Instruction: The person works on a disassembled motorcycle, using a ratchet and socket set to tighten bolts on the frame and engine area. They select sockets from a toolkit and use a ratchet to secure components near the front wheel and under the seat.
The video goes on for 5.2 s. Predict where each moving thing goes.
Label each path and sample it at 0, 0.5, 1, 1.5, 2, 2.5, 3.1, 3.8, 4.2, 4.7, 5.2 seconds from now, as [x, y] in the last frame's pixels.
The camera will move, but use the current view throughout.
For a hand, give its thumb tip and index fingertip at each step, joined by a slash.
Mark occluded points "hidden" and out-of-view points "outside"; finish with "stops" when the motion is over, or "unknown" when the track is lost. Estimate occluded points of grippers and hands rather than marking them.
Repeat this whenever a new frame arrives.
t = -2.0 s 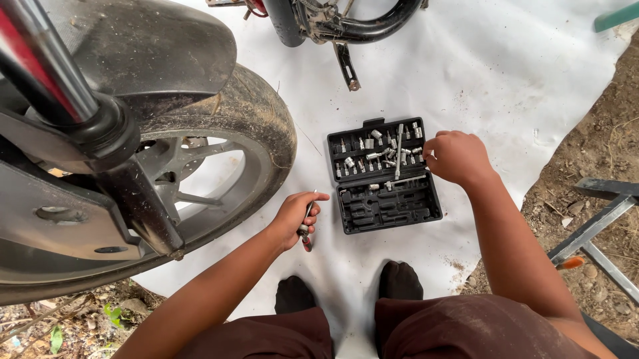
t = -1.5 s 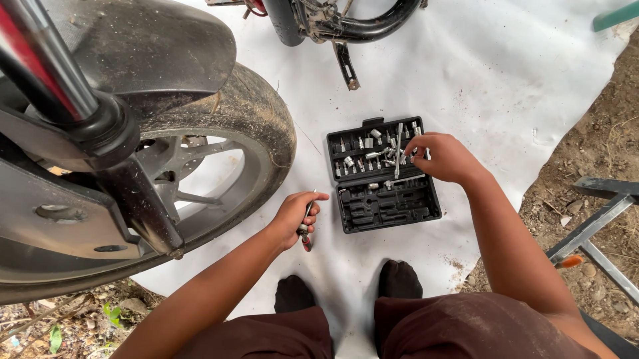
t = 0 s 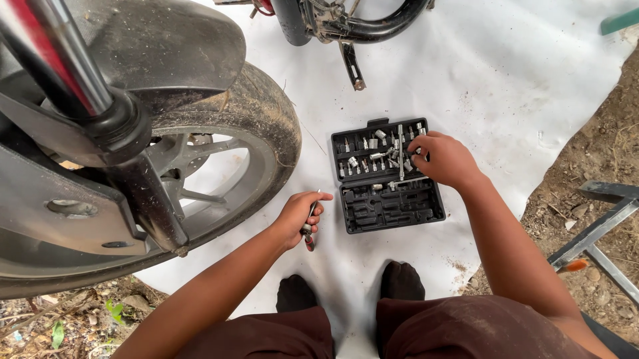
right hand: [418, 160]/[414, 155] [413, 166]/[411, 155] [411, 163]/[410, 153] [405, 160]/[407, 141] [384, 154]/[378, 134] [392, 153]/[381, 138] [379, 138]/[393, 129] [369, 151]/[368, 142] [369, 151]/[365, 138] [366, 153]/[366, 141] [366, 148]/[368, 144]

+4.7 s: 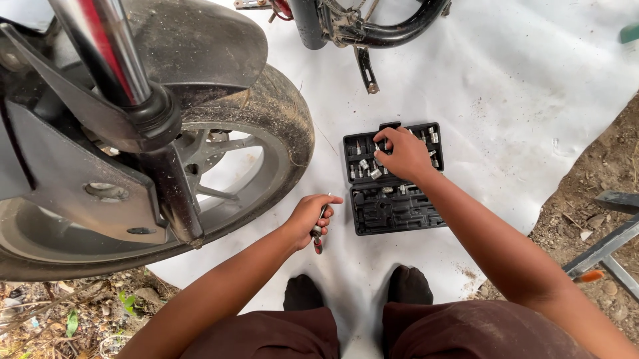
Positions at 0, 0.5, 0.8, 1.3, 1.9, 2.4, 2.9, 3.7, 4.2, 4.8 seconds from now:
ratchet wrench with red-black handle and extension: [316, 232] [317, 232] [319, 231] [318, 231] [326, 229] [323, 223] [320, 225] [321, 219] [320, 212] [326, 211]
small chrome socket: [382, 145] [379, 147] [377, 148] [383, 147] [355, 185] [352, 184] [353, 189] [353, 185] [351, 174] [360, 178]
left hand: [332, 200]/[341, 203] [332, 199]/[342, 202] [334, 198]/[344, 201] [334, 198]/[344, 201] [344, 195]/[358, 205] [342, 191]/[352, 205] [340, 187]/[345, 198] [341, 190]/[339, 191] [338, 172]/[340, 179] [346, 173]/[350, 182]
right hand: [377, 156]/[378, 144] [377, 151]/[379, 146] [376, 151]/[378, 145] [380, 151]/[382, 146] [359, 182]/[358, 178] [357, 182]/[352, 180] [358, 188]/[353, 187] [358, 182]/[354, 182] [354, 175]/[351, 171] [354, 169]/[378, 188]

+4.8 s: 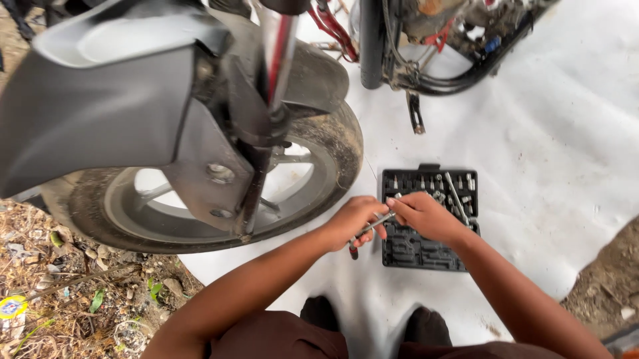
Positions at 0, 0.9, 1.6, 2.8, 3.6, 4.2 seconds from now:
ratchet wrench with red-black handle and extension: [356, 237] [389, 203] [375, 202] [343, 296] [312, 266] [52, 231]
small chrome socket: [392, 211] [399, 190] [382, 187] hidden [314, 246] outside
left hand: [382, 205]/[383, 214] [394, 192]/[396, 209] [373, 189]/[376, 203] [313, 264]/[325, 268] [305, 245]/[307, 241] outside
right hand: [389, 202]/[409, 224] [402, 177]/[417, 198] [392, 182]/[406, 200] [332, 295]/[334, 285] [316, 272]/[328, 264] unknown

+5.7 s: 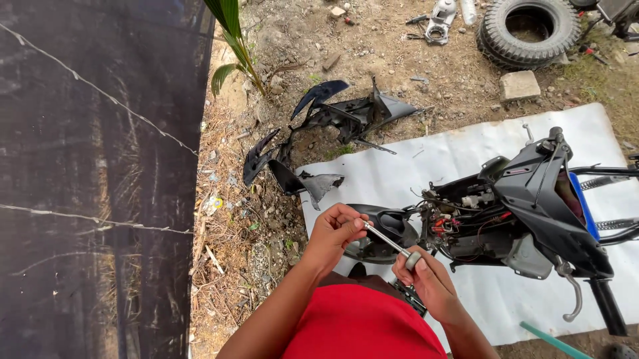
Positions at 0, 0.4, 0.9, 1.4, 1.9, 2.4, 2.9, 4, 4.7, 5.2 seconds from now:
ratchet wrench with red-black handle and extension: [412, 260] [413, 263] [406, 251] [392, 227] [368, 238] [349, 254] [374, 281] [541, 275] [535, 282] [529, 275]
small chrome socket: [364, 224] [367, 222] [373, 214] [366, 203] [348, 203] [352, 222] [380, 237] [563, 264] hidden hidden
left hand: [359, 220]/[358, 217] [362, 218]/[360, 215] [370, 214]/[368, 207] [362, 201]/[359, 198] [348, 201]/[350, 198] [354, 212]/[354, 222] [380, 231]/[383, 238] [530, 255]/[534, 256] [517, 264]/[523, 259] [516, 261]/[527, 262]
right hand: [423, 257]/[401, 267] [423, 259]/[403, 268] [404, 249]/[407, 263] [389, 224]/[398, 244] [362, 228]/[362, 248] [348, 238]/[353, 252] [395, 261]/[390, 279] [549, 278]/[544, 265] [551, 284]/[540, 272] [541, 275]/[530, 263]

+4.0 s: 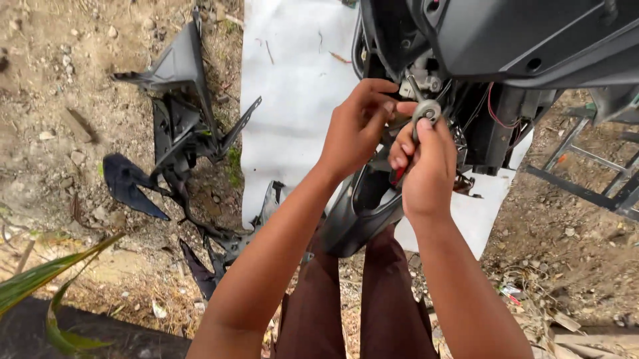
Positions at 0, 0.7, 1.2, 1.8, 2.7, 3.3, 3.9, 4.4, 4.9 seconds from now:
ratchet wrench with red-black handle and extension: [417, 132] [427, 143] [413, 145] [409, 147] [412, 114] [416, 136] [401, 144] [422, 141] [403, 150]
left hand: [387, 105]/[392, 93] [404, 103]/[398, 91] [398, 106]/[403, 91] [396, 107]/[398, 99] [393, 109]/[392, 96] [387, 112]/[389, 102] stops
right hand: [425, 123]/[402, 113] [439, 117]/[416, 116] [419, 126]/[397, 124] [418, 123]/[398, 124] [412, 113]/[404, 121] [405, 148]/[411, 147] [384, 164]/[391, 158] [427, 159]/[436, 148] [394, 170]/[404, 164]

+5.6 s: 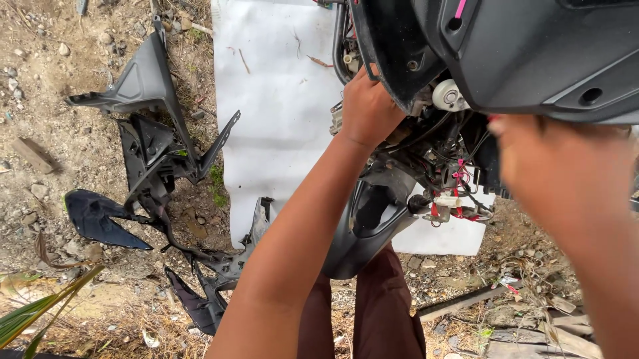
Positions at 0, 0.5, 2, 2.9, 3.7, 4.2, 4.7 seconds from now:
ratchet wrench with red-black handle and extension: [467, 107] [479, 112] [451, 134] [457, 128] [439, 130] [480, 104] [488, 117]
right hand: [491, 129]/[496, 104] [500, 129]/[504, 105] [438, 156]/[445, 126] [444, 146]/[462, 139] [426, 151]/[436, 142] [502, 122]/[510, 109] [484, 131]/[492, 119]

